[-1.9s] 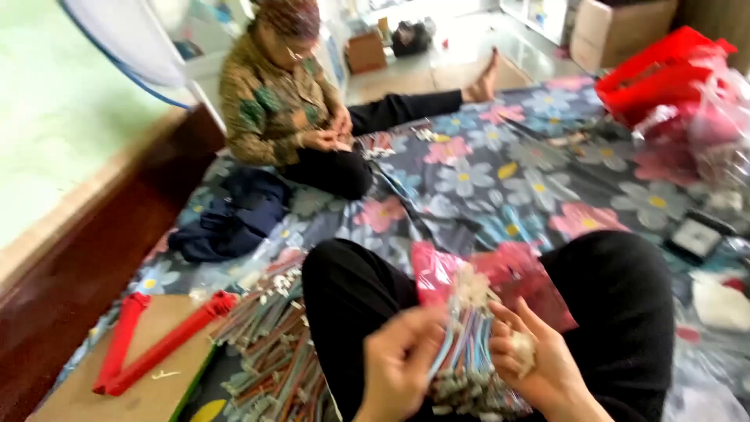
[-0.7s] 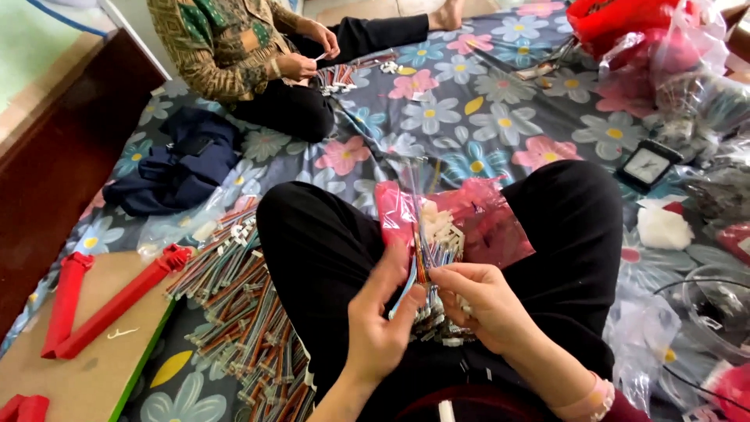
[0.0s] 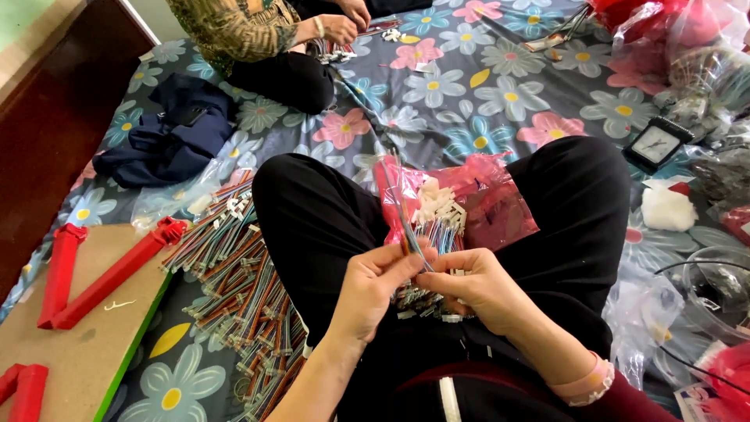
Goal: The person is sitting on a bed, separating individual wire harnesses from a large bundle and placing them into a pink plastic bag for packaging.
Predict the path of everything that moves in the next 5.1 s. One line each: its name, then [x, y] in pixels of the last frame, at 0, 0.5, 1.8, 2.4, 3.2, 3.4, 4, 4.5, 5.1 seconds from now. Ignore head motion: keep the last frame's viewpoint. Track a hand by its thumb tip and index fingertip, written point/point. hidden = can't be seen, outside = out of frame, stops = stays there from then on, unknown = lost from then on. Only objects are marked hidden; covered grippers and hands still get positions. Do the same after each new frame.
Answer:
multicolored wire harness: [405, 225] [393, 226] [380, 258] [392, 306] [394, 308] [391, 311] [391, 314] [388, 310] [394, 314]
left hand: [424, 256]/[427, 240] [418, 250]/[425, 249] [360, 207]/[376, 208] [432, 263]/[427, 277] [435, 268]/[433, 283] [433, 266]/[432, 278] [439, 269]/[437, 278] stops
right hand: [418, 279]/[424, 285] [412, 284]/[416, 288] [408, 312]/[420, 326] [416, 241]/[405, 247] [421, 240]/[422, 245] [421, 239]/[420, 245] [414, 250]/[414, 248] [418, 239]/[414, 249] [419, 244]/[417, 256]

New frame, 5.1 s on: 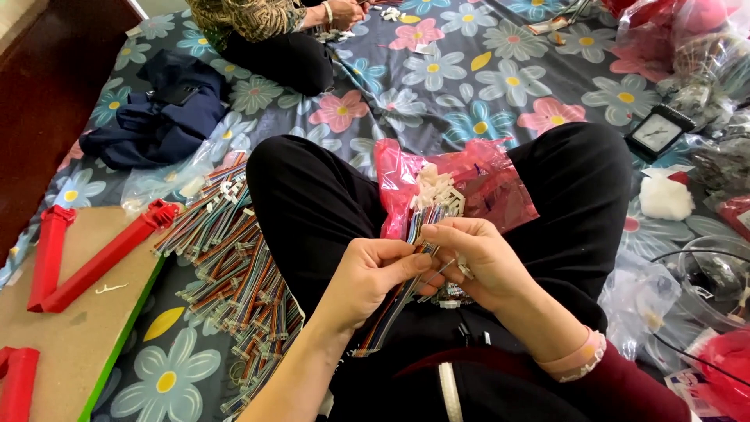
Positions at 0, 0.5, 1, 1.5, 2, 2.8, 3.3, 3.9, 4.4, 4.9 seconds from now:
multicolored wire harness: [394, 301] [392, 302] [392, 302] [397, 288] [405, 284] [391, 301] stops
left hand: [442, 256]/[441, 269] [440, 258]/[440, 268] [432, 258]/[432, 267] [429, 252]/[404, 282] [440, 258]/[419, 281] [431, 258]/[439, 270] [436, 254]/[436, 269] stops
right hand: [420, 230]/[418, 242] [420, 232]/[418, 245] [422, 234]/[421, 235] [426, 237]/[425, 250] [428, 235]/[436, 247] [427, 236]/[424, 265] [421, 233]/[410, 236] [425, 235]/[420, 230] [424, 231]/[421, 227] [425, 236]/[421, 235]

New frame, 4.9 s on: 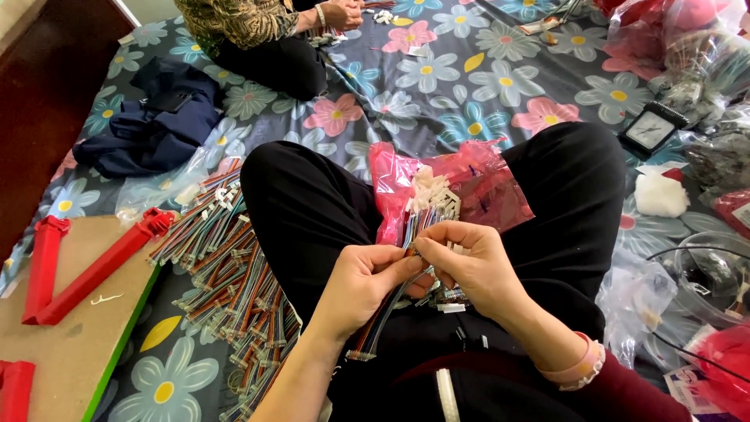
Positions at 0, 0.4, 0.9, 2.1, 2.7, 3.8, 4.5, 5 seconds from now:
handful of small white connectors: hidden hidden hidden hidden hidden [466, 256] [464, 277] [462, 274]
left hand: [426, 261]/[429, 271] [428, 268]/[430, 273] [423, 265]/[423, 275] [410, 248]/[414, 254] [419, 255]/[424, 258] [420, 260]/[422, 261] stops
right hand: [420, 244]/[416, 242] [416, 242]/[411, 242] [423, 237]/[424, 269] [432, 247]/[422, 244] [426, 239]/[420, 244] [427, 240]/[421, 243] [431, 240]/[427, 252] [431, 237]/[426, 251]

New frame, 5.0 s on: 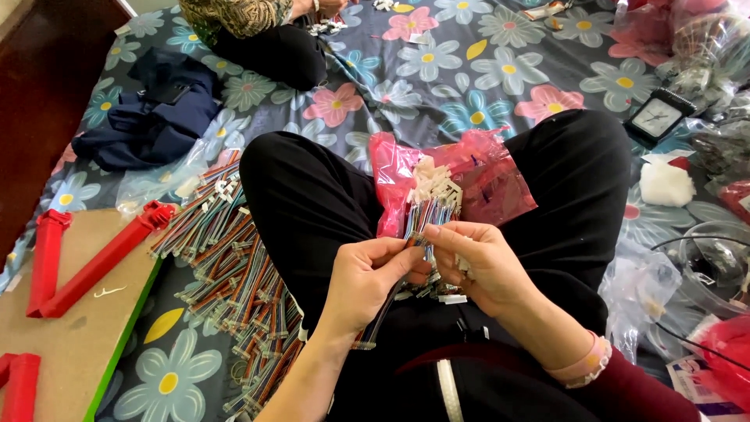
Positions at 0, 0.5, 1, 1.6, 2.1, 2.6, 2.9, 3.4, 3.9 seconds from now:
multicolored wire harness: [387, 298] [388, 297] [389, 295] [388, 298] [402, 281] [393, 297] [403, 290] [405, 291] [387, 287]
handful of small white connectors: [463, 265] [464, 267] [462, 270] [471, 252] hidden hidden hidden hidden [456, 267]
left hand: [424, 253]/[426, 252] [428, 252]/[429, 253] [426, 255]/[426, 254] [425, 253]/[427, 254] [430, 248]/[432, 269] [433, 251]/[436, 268] [440, 251]/[446, 272] [437, 247]/[439, 269] [427, 253]/[431, 259]
right hand: [432, 228]/[427, 243] [429, 232]/[434, 248] [433, 225]/[433, 250] [435, 241]/[430, 241] [428, 234]/[432, 251] [425, 235]/[418, 258] [426, 234]/[426, 256] [429, 233]/[426, 252] [449, 246]/[423, 241]

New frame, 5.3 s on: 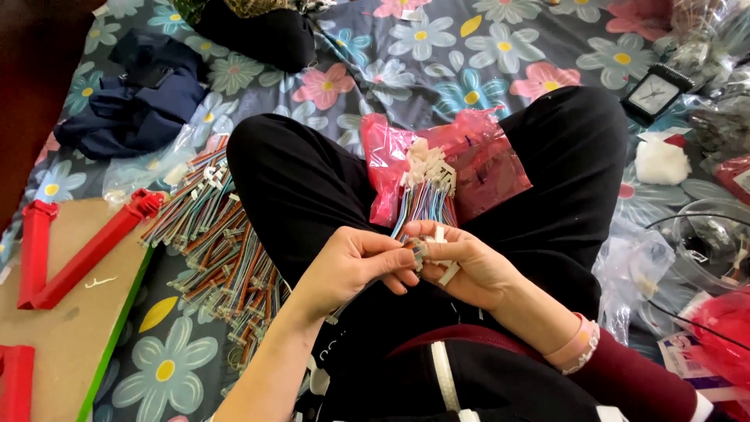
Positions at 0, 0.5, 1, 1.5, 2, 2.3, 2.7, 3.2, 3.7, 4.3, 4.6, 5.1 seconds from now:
multicolored wire harness: [370, 281] [372, 285] [372, 278] [353, 287] stops
handful of small white connectors: [445, 263] [446, 260] [454, 262] [461, 264] [462, 265] stops
left hand: [414, 255]/[419, 262] [414, 258]/[419, 265] [409, 248]/[415, 250] [407, 269]/[411, 277] [404, 270]/[408, 276] [403, 270]/[407, 278] [404, 270]/[408, 278] [403, 271]/[405, 280] [406, 275]/[407, 278] [405, 272]/[410, 278] [403, 271]/[407, 275] [401, 274]/[404, 280]
right hand: [417, 251]/[407, 232] [420, 257]/[413, 235] [416, 252]/[409, 248] [423, 255]/[416, 252] [425, 256]/[414, 253] [426, 257]/[413, 253] [426, 257]/[413, 252] [422, 261]/[414, 254] [425, 243]/[415, 240] [425, 256]/[419, 255] [423, 259]/[417, 256] [422, 264]/[412, 256]

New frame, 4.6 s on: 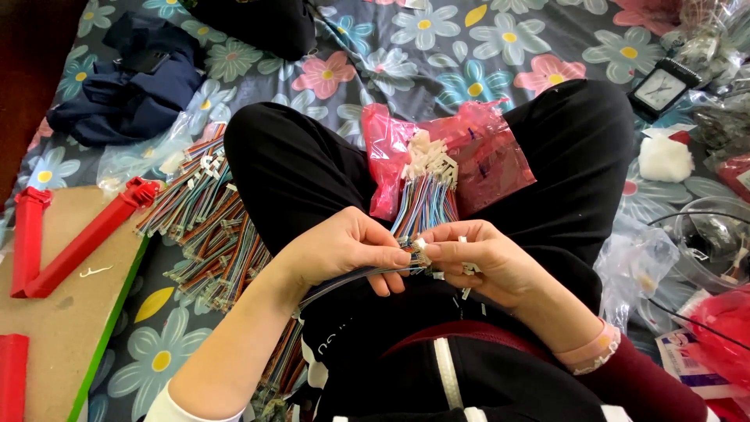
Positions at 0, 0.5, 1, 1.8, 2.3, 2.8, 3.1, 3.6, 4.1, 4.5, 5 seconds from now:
handful of small white connectors: [468, 263] [468, 264] [471, 266] [465, 263] [464, 260] [460, 255] [455, 249] stops
left hand: [408, 264]/[412, 268] [405, 267]/[408, 273] [410, 267]/[411, 275] [408, 272]/[408, 275] [408, 269]/[409, 273] [410, 273]/[413, 278] [409, 269]/[413, 277] [404, 260]/[408, 265] [400, 249]/[404, 260] [397, 242]/[403, 253] [403, 242]/[407, 253]

